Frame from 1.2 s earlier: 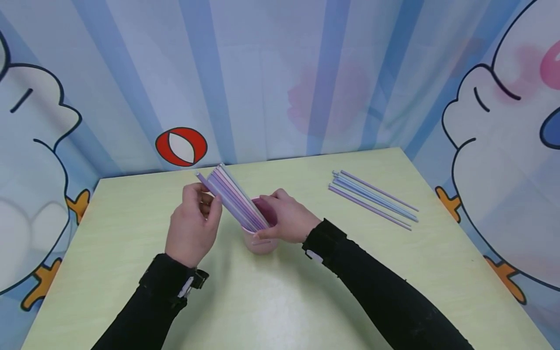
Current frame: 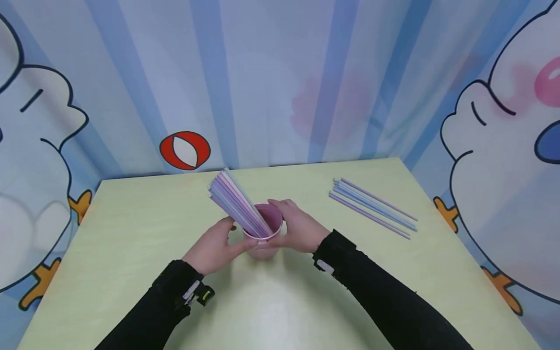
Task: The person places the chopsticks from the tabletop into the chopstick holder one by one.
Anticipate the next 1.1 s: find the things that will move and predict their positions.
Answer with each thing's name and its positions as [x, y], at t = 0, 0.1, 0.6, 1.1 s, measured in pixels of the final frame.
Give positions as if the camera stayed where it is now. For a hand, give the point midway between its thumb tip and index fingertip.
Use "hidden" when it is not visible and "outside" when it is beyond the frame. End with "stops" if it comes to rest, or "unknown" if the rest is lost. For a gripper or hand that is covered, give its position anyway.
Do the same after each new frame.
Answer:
right hand: [264, 221] [266, 220] [271, 216] [324, 200]

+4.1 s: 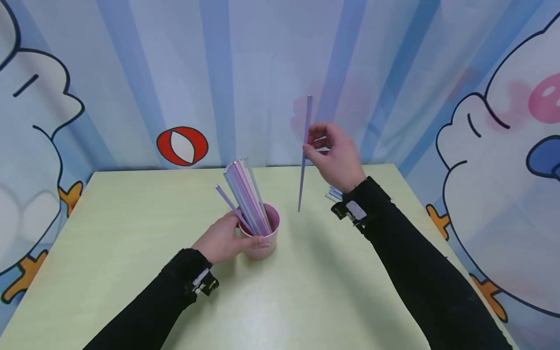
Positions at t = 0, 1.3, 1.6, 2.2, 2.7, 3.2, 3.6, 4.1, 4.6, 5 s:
purple straw-like chopstick: [304, 154] [268, 181] [266, 187] [261, 193] stops
pale green straw-like chopstick: hidden [362, 216] [362, 216] [362, 216] [362, 216] [362, 216] [359, 214] [356, 219] [346, 220] [327, 195]
right hand: [303, 143] [268, 175] [266, 180] [274, 185] [328, 198] [344, 208] [348, 212] [341, 212] [332, 210] [319, 192]

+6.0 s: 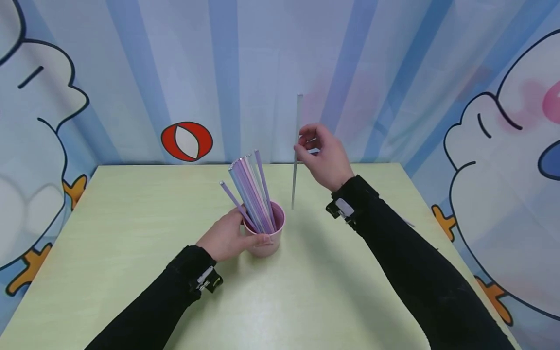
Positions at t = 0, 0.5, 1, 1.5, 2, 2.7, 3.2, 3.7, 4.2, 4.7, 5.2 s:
pale green straw-like chopstick: [296, 153] [280, 159] [273, 172] [271, 181] [270, 188] [272, 193] stops
right hand: [296, 145] [281, 149] [273, 162] [271, 172] [271, 179] [291, 187] [336, 197] [351, 205] stops

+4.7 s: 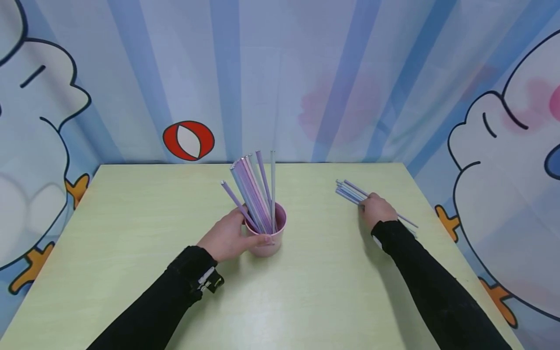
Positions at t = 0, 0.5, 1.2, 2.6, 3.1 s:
blue straw-like chopstick: [373, 214] [371, 215] [361, 221] [306, 166] [292, 150]
right hand: [354, 206] [352, 207] [344, 211] [305, 152] [295, 138]

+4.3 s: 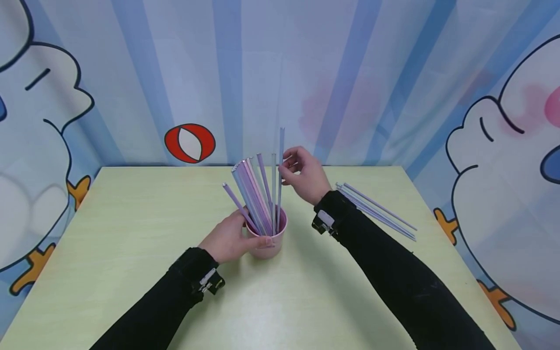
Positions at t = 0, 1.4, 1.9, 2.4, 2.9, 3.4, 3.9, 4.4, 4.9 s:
blue straw-like chopstick: [281, 179] [276, 194] stops
right hand: [281, 165] [313, 195] [357, 205] [362, 206] stops

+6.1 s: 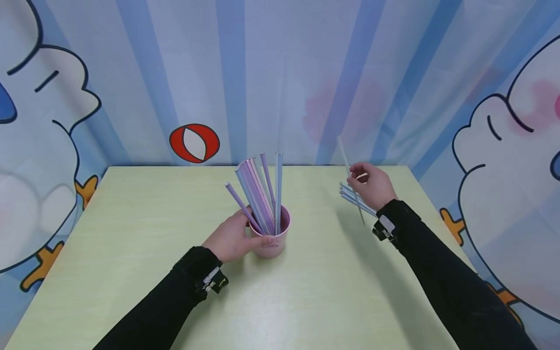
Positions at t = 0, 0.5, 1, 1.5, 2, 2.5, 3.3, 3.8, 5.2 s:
pale green straw-like chopstick: [351, 180] [329, 157] [306, 149] [293, 166] [287, 179] [286, 185] [281, 194] stops
right hand: [343, 175] [325, 158] [303, 150] [291, 165] [286, 176] [286, 184] [300, 195] [356, 203] [360, 207]

